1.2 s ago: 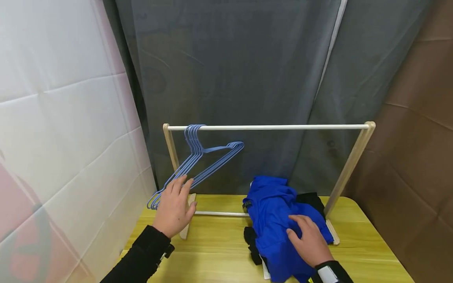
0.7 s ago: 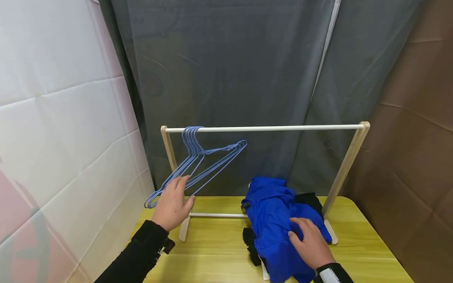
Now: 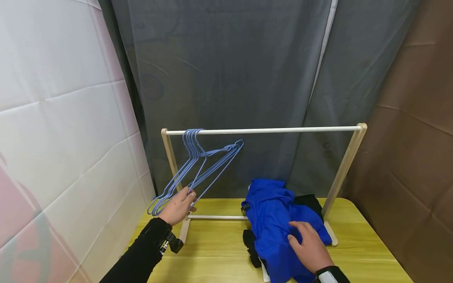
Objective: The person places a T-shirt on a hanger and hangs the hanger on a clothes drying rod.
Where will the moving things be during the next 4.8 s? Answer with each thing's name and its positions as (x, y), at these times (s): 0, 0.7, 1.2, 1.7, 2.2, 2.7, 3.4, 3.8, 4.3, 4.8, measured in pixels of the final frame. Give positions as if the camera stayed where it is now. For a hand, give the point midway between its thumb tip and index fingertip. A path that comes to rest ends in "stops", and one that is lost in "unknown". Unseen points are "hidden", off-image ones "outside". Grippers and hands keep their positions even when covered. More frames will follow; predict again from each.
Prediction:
blue T-shirt: (277, 223) (277, 223) (277, 223) (277, 223) (277, 223) (277, 223) (273, 204) (254, 215) (271, 218) (275, 223)
light blue hanger: (209, 167) (212, 166) (218, 174) (229, 192) (229, 194) (225, 184) (228, 185) (227, 185) (230, 190) (232, 192)
left hand: (200, 196) (204, 195) (209, 206) (216, 224) (213, 219) (212, 209) (215, 210) (214, 211) (213, 215) (212, 217)
right hand: (294, 230) (296, 232) (292, 228) (275, 213) (254, 200) (247, 201) (252, 202) (258, 191) (280, 176) (286, 173)

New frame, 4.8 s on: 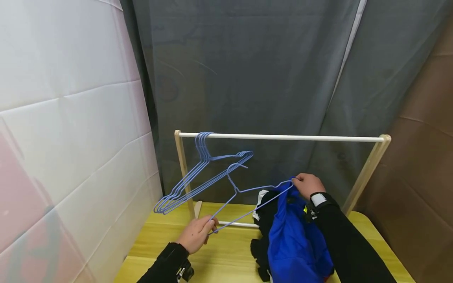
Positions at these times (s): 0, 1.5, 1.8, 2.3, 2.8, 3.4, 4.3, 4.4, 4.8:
blue T-shirt: (294, 238) (297, 241) (296, 249) (292, 253) (290, 253) (295, 251) (295, 255) (295, 256) (299, 255)
light blue hanger: (243, 198) (253, 195) (258, 196) (266, 198) (272, 198) (290, 190) (294, 197) (296, 198) (299, 198)
left hand: (221, 224) (229, 219) (234, 220) (241, 221) (249, 220) (243, 216) (251, 232) (249, 230) (246, 231)
right hand: (299, 181) (292, 178) (281, 185) (272, 191) (276, 197) (293, 183) (303, 190) (307, 191) (311, 192)

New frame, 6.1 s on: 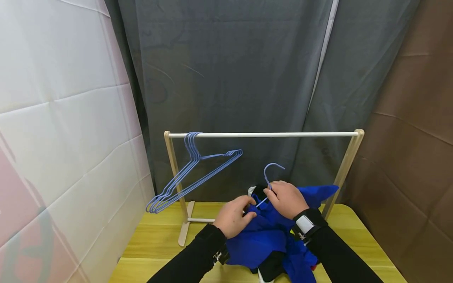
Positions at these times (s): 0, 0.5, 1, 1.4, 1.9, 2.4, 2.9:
blue T-shirt: (275, 233) (276, 232) (279, 230) (280, 226) (281, 223) (290, 226) (308, 226)
light blue hanger: (268, 200) (272, 198) (273, 194) (269, 192) (272, 189) (294, 181) (316, 161)
left hand: (260, 209) (254, 216) (253, 214) (248, 211) (251, 211) (278, 215) (314, 192)
right hand: (275, 195) (279, 194) (293, 186) (310, 189) (314, 184) (302, 173) (322, 147)

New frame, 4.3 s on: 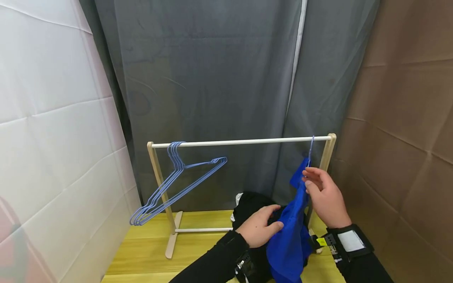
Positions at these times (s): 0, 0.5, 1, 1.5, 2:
blue T-shirt: (291, 228) (297, 213) stops
left hand: (287, 214) (231, 210) (175, 198) (176, 198) (184, 201)
right hand: (312, 175) (258, 200) (267, 217) (280, 228) (286, 232)

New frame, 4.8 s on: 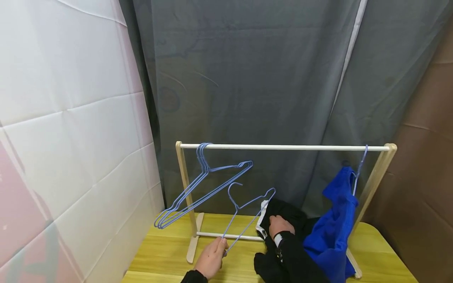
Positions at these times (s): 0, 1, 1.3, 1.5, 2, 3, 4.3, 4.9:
black T-shirt: (275, 248) (283, 246) (283, 247) (283, 248) (283, 250) (283, 250) (284, 260) (282, 257)
light blue hanger: (242, 215) (248, 218) (249, 219) (251, 221) (258, 220) (267, 222) (277, 218) (290, 213)
left hand: (231, 244) (233, 247) (234, 249) (234, 250) (241, 251) (247, 252) (259, 244) (262, 241)
right hand: (277, 225) (297, 201) (304, 196) (304, 195) (300, 197) (302, 200) (273, 214) (290, 200)

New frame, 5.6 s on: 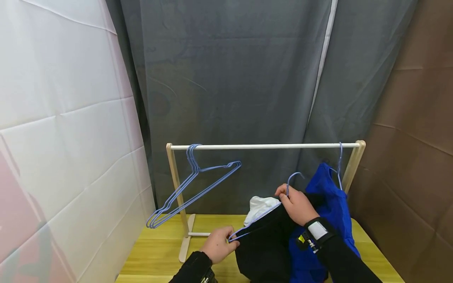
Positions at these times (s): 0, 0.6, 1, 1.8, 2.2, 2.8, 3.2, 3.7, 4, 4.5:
black T-shirt: (268, 245) (266, 246) (264, 249) (266, 251) (268, 250) (267, 244) (272, 240) (284, 233) (297, 221) (308, 221)
light blue hanger: (282, 206) (287, 207) (281, 210) (275, 212) (277, 211) (280, 211) (280, 202) (290, 181) (302, 172) (318, 175)
left hand: (242, 244) (238, 241) (248, 235) (258, 233) (261, 232) (255, 234) (262, 228) (286, 214) (307, 205) (319, 205)
right hand: (284, 194) (290, 195) (282, 198) (274, 199) (276, 199) (302, 195) (301, 187) (291, 183) (306, 172) (322, 176)

